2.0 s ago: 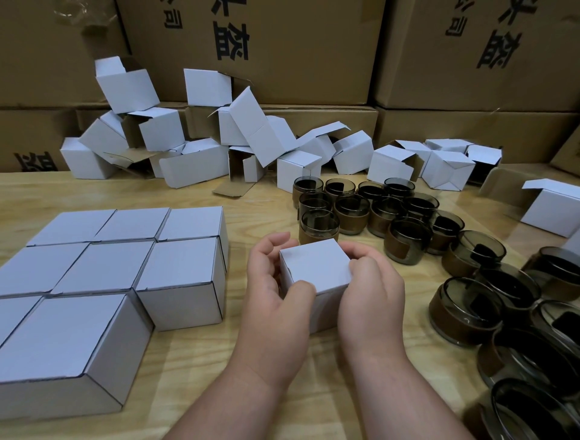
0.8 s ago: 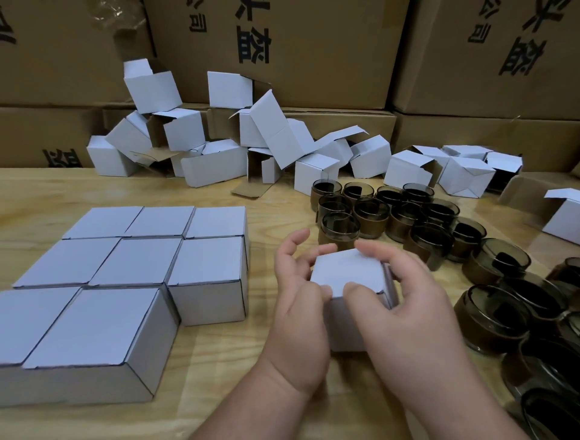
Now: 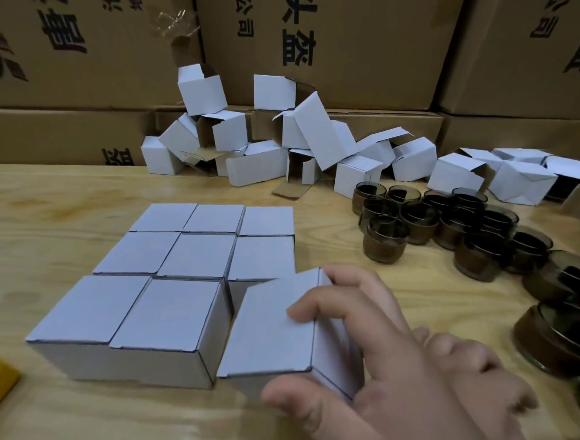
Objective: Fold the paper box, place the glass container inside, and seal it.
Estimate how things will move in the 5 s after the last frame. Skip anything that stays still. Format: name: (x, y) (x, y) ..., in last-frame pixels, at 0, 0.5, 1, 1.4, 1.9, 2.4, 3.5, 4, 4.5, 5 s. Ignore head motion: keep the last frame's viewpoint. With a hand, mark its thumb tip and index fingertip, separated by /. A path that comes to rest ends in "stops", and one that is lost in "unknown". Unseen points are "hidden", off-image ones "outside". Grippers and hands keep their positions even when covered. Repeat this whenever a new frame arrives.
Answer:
white paper box: (331, 141) (331, 141) (331, 141) (331, 141) (331, 141) (331, 141) hidden hidden (407, 263) (410, 281)

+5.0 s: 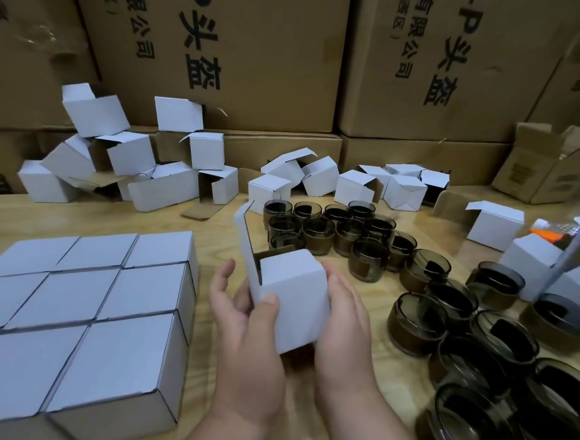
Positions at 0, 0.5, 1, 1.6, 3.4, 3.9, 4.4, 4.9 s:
white paper box: (290, 295) (293, 311) (295, 310) (289, 310) (281, 324) (277, 323) stops
smoked glass cup with brown band: (418, 324) (418, 324) (418, 324) (418, 324) (418, 324) (343, 293) (341, 287) (368, 263)
left hand: (271, 296)/(237, 255) (269, 290)/(262, 264) (274, 296)/(250, 262) (232, 314)/(251, 273) (247, 310)/(255, 296) (247, 308)/(249, 290) (243, 316)/(245, 305) (243, 313)/(249, 298)
right hand: (328, 276)/(315, 259) (323, 287)/(321, 279) (350, 277)/(332, 281) (342, 291)/(325, 277) (336, 276)/(336, 252) (346, 301)/(338, 263) (323, 302)/(326, 291) (384, 259)/(361, 266)

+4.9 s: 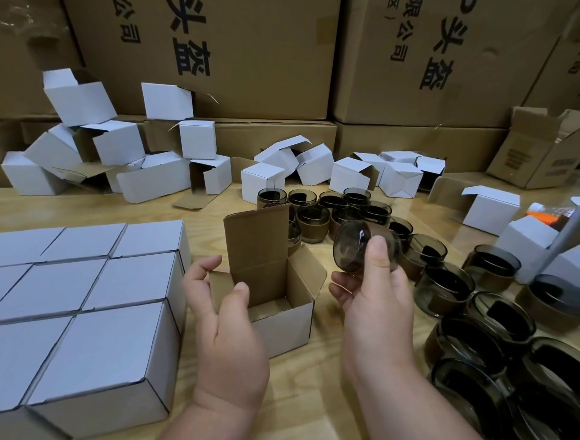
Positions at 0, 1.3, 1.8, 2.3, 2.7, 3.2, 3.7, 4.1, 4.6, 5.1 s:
white paper box: (272, 308) (282, 310) (282, 311) (274, 315) (275, 320) (285, 322) (281, 322) (279, 322) (287, 313) (294, 306)
smoked glass cup with brown band: (364, 248) (348, 247) (342, 243) (292, 278) (282, 293) (278, 302) stops
left hand: (237, 300)/(243, 286) (252, 291)/(242, 253) (253, 289)/(240, 252) (245, 290)/(241, 254) (241, 290)/(246, 259) (229, 268)/(251, 240) (225, 274)/(246, 263) (242, 282)/(252, 262) (273, 294)/(249, 248) (280, 293)/(267, 253)
right hand: (380, 241)/(357, 249) (336, 260)/(342, 263) (321, 261)/(321, 243) (282, 280)/(285, 295) (268, 295)/(272, 303) (331, 263)/(328, 237) (307, 278)/(285, 270) (300, 293)/(285, 264) (307, 293)/(292, 258) (321, 268)/(305, 260)

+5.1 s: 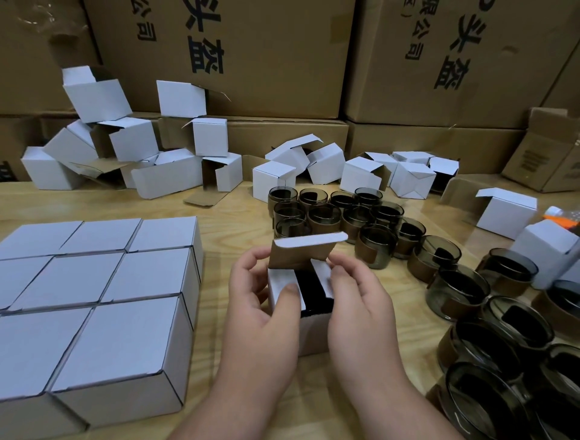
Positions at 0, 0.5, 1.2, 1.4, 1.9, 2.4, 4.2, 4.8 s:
white paper box: (306, 304) (313, 302) (314, 303) (314, 302) (311, 292) (306, 292) hidden hidden
left hand: (293, 291)/(282, 250) (309, 276)/(288, 254) (295, 287)/(290, 259) (300, 287)/(287, 257) (298, 278)/(278, 246) (292, 269)/(292, 253) unknown
right hand: (334, 268)/(319, 259) (352, 255)/(335, 245) (349, 278)/(336, 260) (347, 277)/(335, 260) (337, 257)/(331, 245) (327, 260)/(326, 247) unknown

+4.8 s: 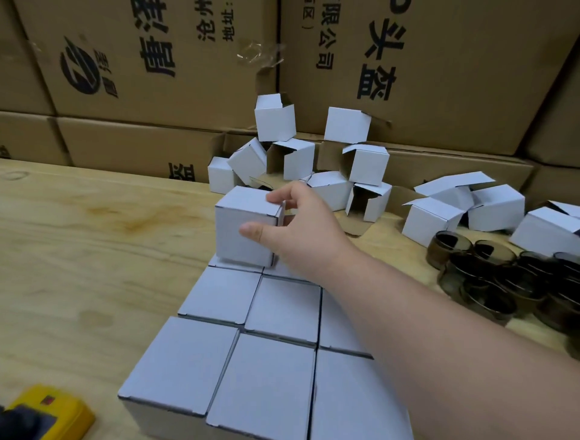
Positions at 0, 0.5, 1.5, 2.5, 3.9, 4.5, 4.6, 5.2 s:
white paper box: (431, 220) (431, 220) (431, 220) hidden (539, 412) (535, 424) stops

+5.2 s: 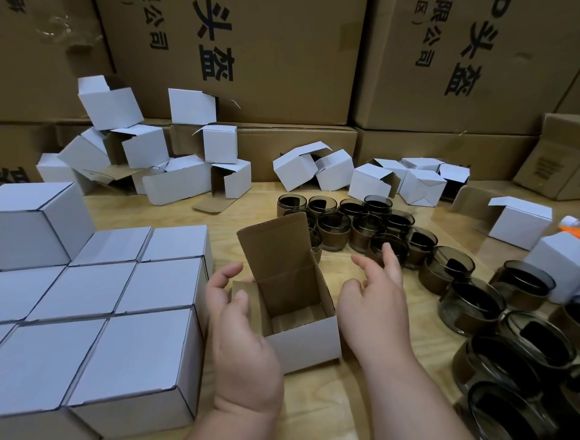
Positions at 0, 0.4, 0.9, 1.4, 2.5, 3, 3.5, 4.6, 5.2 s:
white paper box: (296, 320) (296, 320) (296, 320) (302, 317) (296, 326) (295, 328) (295, 330) (312, 319) (309, 320)
smoked glass cup with brown band: (388, 251) (373, 267) (368, 264) (362, 266) (311, 273) (319, 283) (312, 302) (310, 314) (310, 314)
left hand: (237, 309)/(248, 268) (232, 303)/(245, 267) (231, 308)/(243, 267) (247, 297)/(253, 267) (284, 291)/(254, 254) unknown
right hand: (357, 280)/(349, 253) (366, 277)/(374, 250) (355, 272)/(384, 246) (358, 248)/(369, 254) (293, 294)/(311, 298) (293, 292)/(312, 305) (293, 295)/(304, 315) (325, 288)/(311, 266) (337, 264)/(307, 267)

